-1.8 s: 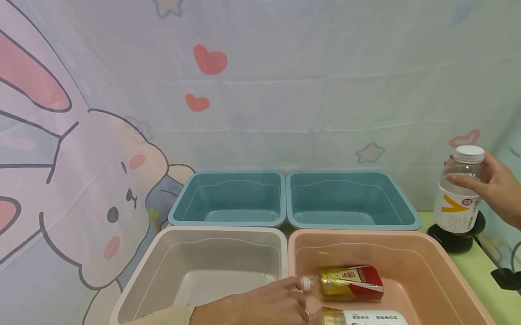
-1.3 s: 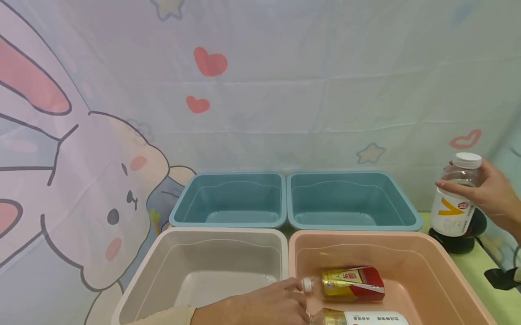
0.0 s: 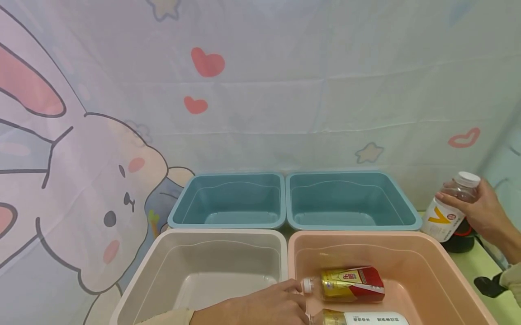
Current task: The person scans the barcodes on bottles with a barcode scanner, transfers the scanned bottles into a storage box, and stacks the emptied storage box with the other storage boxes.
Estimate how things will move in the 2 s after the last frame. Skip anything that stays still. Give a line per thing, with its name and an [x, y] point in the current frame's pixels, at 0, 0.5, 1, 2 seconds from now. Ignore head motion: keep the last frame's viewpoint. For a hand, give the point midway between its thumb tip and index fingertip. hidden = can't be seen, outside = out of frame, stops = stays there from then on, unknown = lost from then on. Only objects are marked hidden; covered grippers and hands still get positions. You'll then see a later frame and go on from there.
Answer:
clear bottle with white cap and white label with yellow V: [449, 208] [448, 212] [454, 210] [448, 184]
right hand: [429, 188] [430, 191] [435, 188] [424, 163]

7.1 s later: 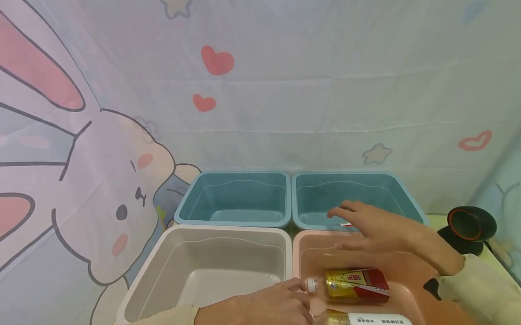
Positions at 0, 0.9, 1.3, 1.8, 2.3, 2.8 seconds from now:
clear bottle with white cap and white label with yellow V: [364, 320] [364, 320] [366, 322] [366, 322] [369, 318] [369, 291]
right hand: [324, 228] [313, 296] [315, 309] [318, 321] [322, 315] [319, 278]

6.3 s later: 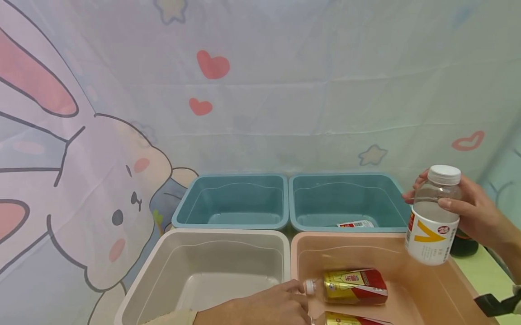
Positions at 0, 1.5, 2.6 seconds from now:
clear bottle with white cap and white label with yellow V: [435, 217] [435, 210] [451, 193]
right hand: [413, 187] [411, 188] [432, 165]

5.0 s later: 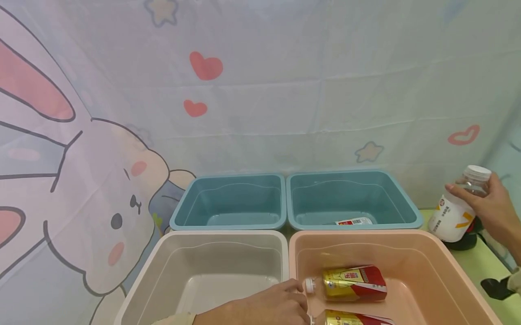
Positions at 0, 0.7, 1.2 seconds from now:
clear bottle with white cap and white label with yellow V: [458, 205] [453, 187] [421, 182]
right hand: [440, 179] [428, 164] [397, 165]

